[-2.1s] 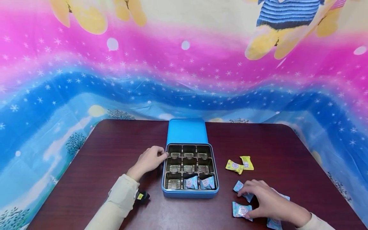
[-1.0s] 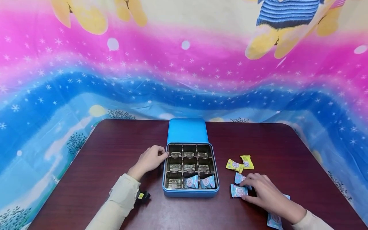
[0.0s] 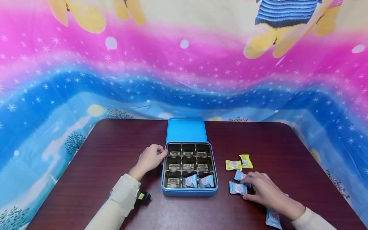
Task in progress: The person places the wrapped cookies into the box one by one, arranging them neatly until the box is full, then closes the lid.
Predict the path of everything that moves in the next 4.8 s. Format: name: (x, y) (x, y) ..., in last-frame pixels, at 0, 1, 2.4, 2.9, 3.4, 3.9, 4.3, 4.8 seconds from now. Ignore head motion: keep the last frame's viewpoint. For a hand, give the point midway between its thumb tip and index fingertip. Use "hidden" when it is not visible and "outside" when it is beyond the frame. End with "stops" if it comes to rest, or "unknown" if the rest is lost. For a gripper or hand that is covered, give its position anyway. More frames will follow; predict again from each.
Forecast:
blue wrapped cookie: (237, 188) (237, 183) (230, 174) (225, 173) (219, 173) (215, 172) (212, 171) (208, 171)
right hand: (242, 192) (243, 184) (237, 175) (230, 175) (224, 175) (220, 174) (218, 173) (213, 173)

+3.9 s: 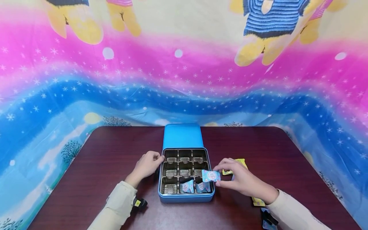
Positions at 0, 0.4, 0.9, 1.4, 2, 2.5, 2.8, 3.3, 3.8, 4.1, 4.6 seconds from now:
blue wrapped cookie: (211, 176) (208, 175) (204, 176) (199, 177) (192, 178) (186, 181) (184, 182) (180, 183) (175, 183) (172, 184) (171, 186)
right hand: (216, 179) (214, 178) (209, 177) (203, 178) (197, 180) (191, 183) (189, 184) (184, 185) (179, 185) (177, 186) (174, 187)

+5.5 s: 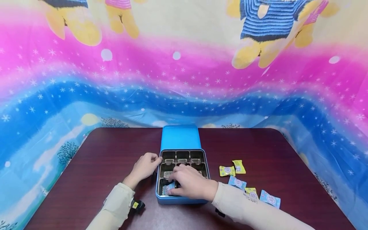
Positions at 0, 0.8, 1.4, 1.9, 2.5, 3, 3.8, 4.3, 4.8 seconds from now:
right hand: (169, 188) (172, 184) (177, 180) (187, 177) (203, 173) (218, 173) (237, 179) (241, 181) (247, 184)

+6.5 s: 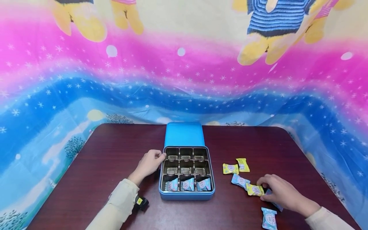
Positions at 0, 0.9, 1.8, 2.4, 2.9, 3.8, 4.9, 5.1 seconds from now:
yellow wrapped cookie: (255, 190) (253, 185) (242, 178) (237, 175) (231, 170) (222, 166) (211, 165) (209, 165)
right hand: (260, 194) (257, 189) (247, 182) (241, 177) (237, 173) (227, 169) (216, 168) (215, 168)

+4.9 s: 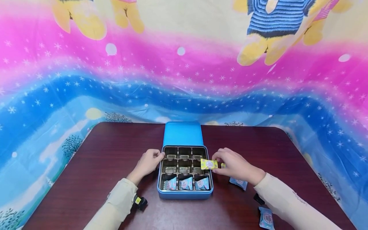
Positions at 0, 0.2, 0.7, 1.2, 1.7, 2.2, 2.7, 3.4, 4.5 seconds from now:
yellow wrapped cookie: (209, 164) (207, 165) (203, 166) (202, 167) stops
right hand: (215, 167) (213, 167) (209, 168) (206, 168) (204, 169) (205, 167) (210, 164) (218, 160) (233, 162)

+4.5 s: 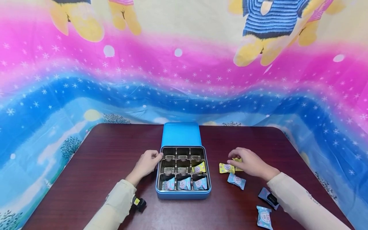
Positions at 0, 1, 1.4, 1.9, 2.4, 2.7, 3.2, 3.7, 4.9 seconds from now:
yellow wrapped cookie: (227, 168) (227, 168) (227, 168) (226, 167) (225, 166) (225, 166) (225, 166) (224, 164) (222, 160)
right hand: (230, 161) (238, 165) (236, 167) (233, 168) (230, 169) (230, 169) (230, 168) (230, 166) (228, 162)

